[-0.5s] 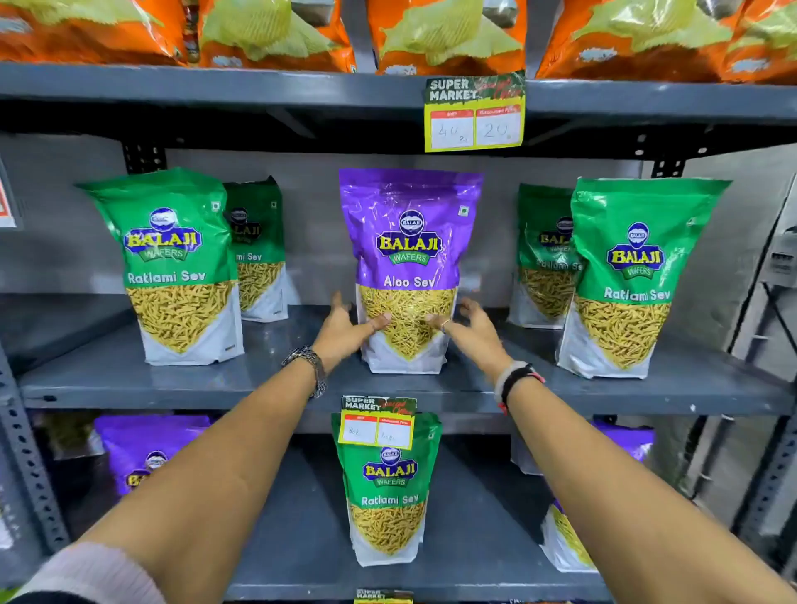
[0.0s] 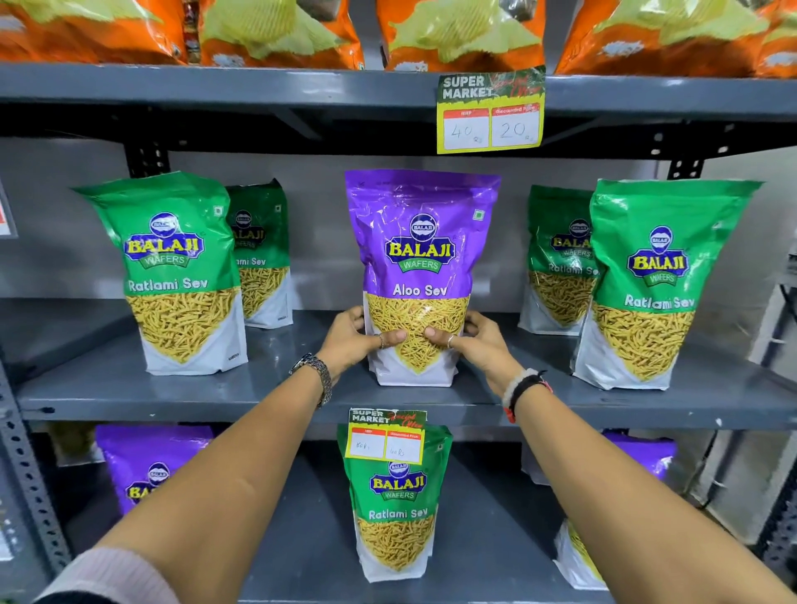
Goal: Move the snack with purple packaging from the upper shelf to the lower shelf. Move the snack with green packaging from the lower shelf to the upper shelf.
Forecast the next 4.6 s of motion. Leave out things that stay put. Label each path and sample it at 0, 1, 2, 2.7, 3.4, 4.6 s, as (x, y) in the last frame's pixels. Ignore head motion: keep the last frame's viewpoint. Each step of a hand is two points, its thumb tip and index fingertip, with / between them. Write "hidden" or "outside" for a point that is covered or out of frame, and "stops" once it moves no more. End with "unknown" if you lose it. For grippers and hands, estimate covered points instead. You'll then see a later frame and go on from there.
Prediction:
purple Balaji Aloo Sev pouch: (418, 274) (555, 489) (505, 497) (502, 506) stops
green Balaji Ratlami Sev pouch: (395, 501) (395, 501) (395, 501) (395, 501) (373, 531) (403, 278)
left hand: (401, 340)/(393, 319) (534, 582)/(496, 509) (493, 559)/(464, 526) (367, 544)/(347, 525) (365, 597)/(352, 568) (381, 351)/(366, 332)
right hand: (427, 334)/(443, 316) (570, 592)/(576, 535) (508, 558)/(529, 536) (416, 569)/(431, 536) (383, 592)/(399, 552) (423, 349)/(434, 330)

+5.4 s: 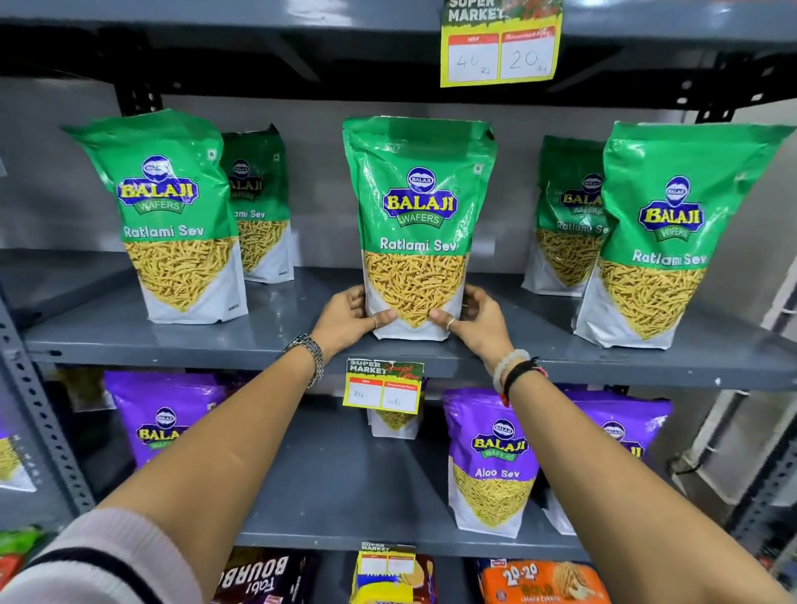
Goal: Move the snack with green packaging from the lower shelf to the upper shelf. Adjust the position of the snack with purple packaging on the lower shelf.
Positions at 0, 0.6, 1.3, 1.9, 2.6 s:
purple Balaji Aloo Sev pouch: (494, 461) (494, 461) (494, 461) (483, 452) (392, 447)
green Balaji Ratlami Sev pouch: (417, 227) (411, 227) (408, 297) stops
left hand: (392, 318)/(383, 295) (389, 318)/(379, 295) (411, 474)/(410, 456) (469, 503)/(444, 490) (381, 501)/(364, 484)
right hand: (430, 314)/(450, 293) (434, 327)/(447, 298) (510, 472)/(524, 455) (488, 520)/(504, 488) (404, 504)/(424, 479)

